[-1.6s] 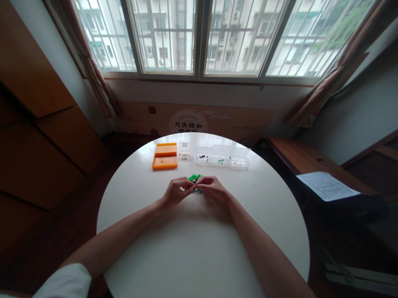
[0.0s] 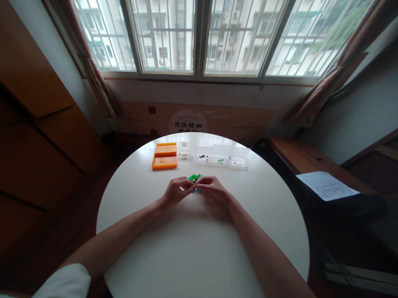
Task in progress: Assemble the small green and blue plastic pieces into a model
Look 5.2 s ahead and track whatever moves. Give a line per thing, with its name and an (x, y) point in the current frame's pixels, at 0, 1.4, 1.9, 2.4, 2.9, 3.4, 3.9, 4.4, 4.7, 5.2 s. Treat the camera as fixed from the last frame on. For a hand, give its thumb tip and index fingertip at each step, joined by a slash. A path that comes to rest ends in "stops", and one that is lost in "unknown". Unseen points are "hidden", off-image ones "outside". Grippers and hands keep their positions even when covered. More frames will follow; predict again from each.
small dark plastic piece: (195, 185) (195, 185) (195, 185) (196, 184) (210, 169) (210, 156) (206, 161) stops
left hand: (195, 187)/(195, 187) (195, 187)/(195, 188) (195, 187)/(195, 188) (194, 186)/(194, 187) (190, 182)/(190, 183) (190, 181)/(190, 182) (190, 181)/(190, 182) (187, 175)/(187, 178) stops
right hand: (198, 186)/(196, 185) (198, 186)/(196, 184) (198, 186)/(197, 184) (199, 185)/(197, 183) (210, 169)/(211, 169) (210, 157)/(211, 157) (208, 165)/(207, 163) (208, 178)/(201, 173) stops

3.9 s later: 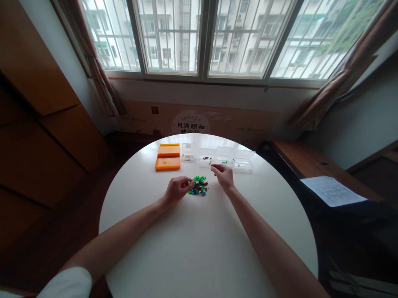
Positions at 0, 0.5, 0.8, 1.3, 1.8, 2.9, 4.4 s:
small green plastic piece: hidden hidden hidden hidden hidden (205, 179) (196, 184)
right hand: (212, 167)/(210, 165) (211, 180)/(205, 175) (211, 181)/(204, 177) (211, 181)/(204, 177) (210, 180)/(206, 176) (205, 180)/(205, 180) (199, 186)/(196, 186)

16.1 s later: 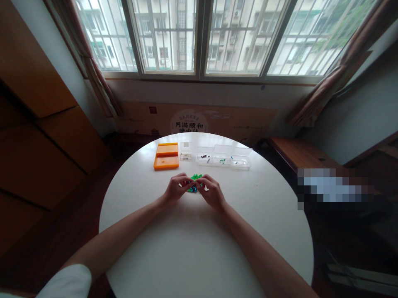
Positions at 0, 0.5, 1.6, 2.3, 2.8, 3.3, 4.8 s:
small green plastic piece: (195, 181) (195, 181) (222, 163) stops
small brownish plastic piece: hidden hidden hidden hidden hidden (206, 180) (195, 179)
right hand: (197, 184)/(194, 183) (197, 184)/(194, 183) (222, 163)/(221, 164) (213, 168)/(211, 167) (208, 179)/(204, 179) (208, 179)/(207, 180) (198, 182)/(194, 181)

